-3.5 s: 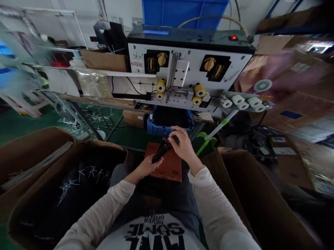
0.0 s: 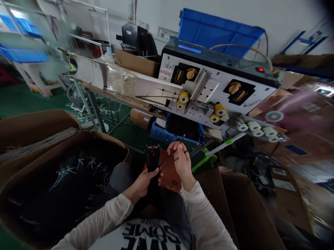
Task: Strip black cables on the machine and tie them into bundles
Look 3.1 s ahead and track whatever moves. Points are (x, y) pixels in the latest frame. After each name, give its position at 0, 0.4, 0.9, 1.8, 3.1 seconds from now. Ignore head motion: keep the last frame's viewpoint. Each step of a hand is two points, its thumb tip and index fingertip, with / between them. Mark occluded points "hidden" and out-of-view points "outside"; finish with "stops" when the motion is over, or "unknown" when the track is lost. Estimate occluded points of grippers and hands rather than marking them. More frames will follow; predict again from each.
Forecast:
bundle of black cables: (153, 172) (153, 170) (152, 167) (136, 168) (150, 169)
single black cable: (167, 159) (165, 169) hidden hidden hidden
single black cable: hidden hidden hidden (153, 104) (159, 168)
left hand: (161, 169)/(160, 171) (161, 164)/(161, 164) (159, 164)/(157, 169) (144, 166)/(146, 167) (157, 164)/(158, 164)
right hand: (179, 144)/(174, 149) (168, 146)/(166, 152) (154, 148)/(156, 143) (164, 106)/(164, 106) (159, 147)/(156, 147)

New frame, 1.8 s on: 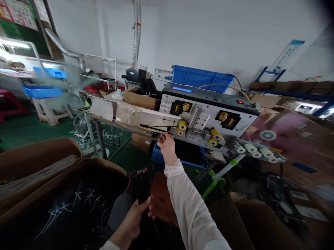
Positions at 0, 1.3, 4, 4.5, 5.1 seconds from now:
bundle of black cables: (143, 200) (158, 201) (139, 150) (139, 157) (138, 160)
single black cable: (157, 132) (168, 199) hidden hidden hidden
single black cable: hidden hidden (161, 127) (161, 126) (154, 130)
left hand: (152, 198)/(153, 198) (165, 195)/(166, 194) (150, 119)/(148, 119) (149, 125)/(148, 125) (147, 128)/(145, 127)
right hand: (166, 133)/(167, 133) (166, 175)/(162, 175) (171, 127)/(166, 127) (170, 135)/(167, 132) (160, 133)/(156, 128)

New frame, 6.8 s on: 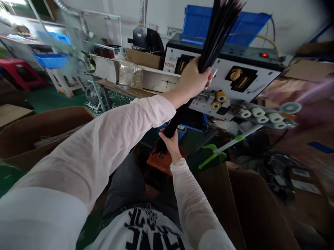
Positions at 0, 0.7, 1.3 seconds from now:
bundle of black cables: (191, 87) (204, 91) (207, 92)
left hand: (209, 68)/(212, 66) (220, 82)/(223, 81) (222, 86)/(222, 87)
right hand: (161, 132)/(167, 126) (168, 146)/(168, 145) (171, 148)/(172, 146)

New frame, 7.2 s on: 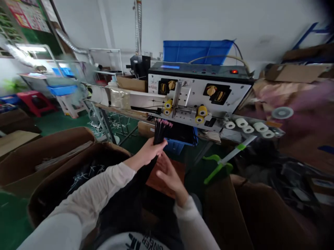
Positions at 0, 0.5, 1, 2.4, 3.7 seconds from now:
bundle of black cables: (152, 156) (165, 106) (177, 109) (149, 118) (131, 206)
left hand: (169, 142)/(166, 144) (168, 89)/(170, 92) (178, 94)/(183, 103) (148, 115)/(149, 117) (115, 185)/(119, 182)
right hand: (161, 173)/(164, 154) (145, 161)/(147, 159) (159, 163)/(160, 163) (169, 167)/(170, 163) (165, 186)/(164, 190)

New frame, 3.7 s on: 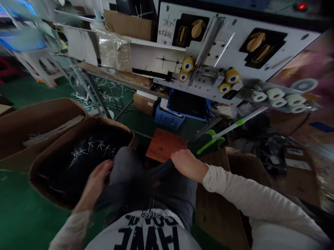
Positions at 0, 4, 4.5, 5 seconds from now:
bundle of black cables: (144, 181) (161, 160) (162, 158) (164, 159)
white tie strip: hidden (157, 154) (161, 161) (164, 163)
left hand: (125, 164)/(127, 160) (169, 156)/(167, 166) (165, 153)/(165, 164) (172, 172)/(169, 171)
right hand: (177, 162)/(176, 165) (174, 153)/(171, 155) (157, 158)/(156, 158) (165, 163)/(164, 166)

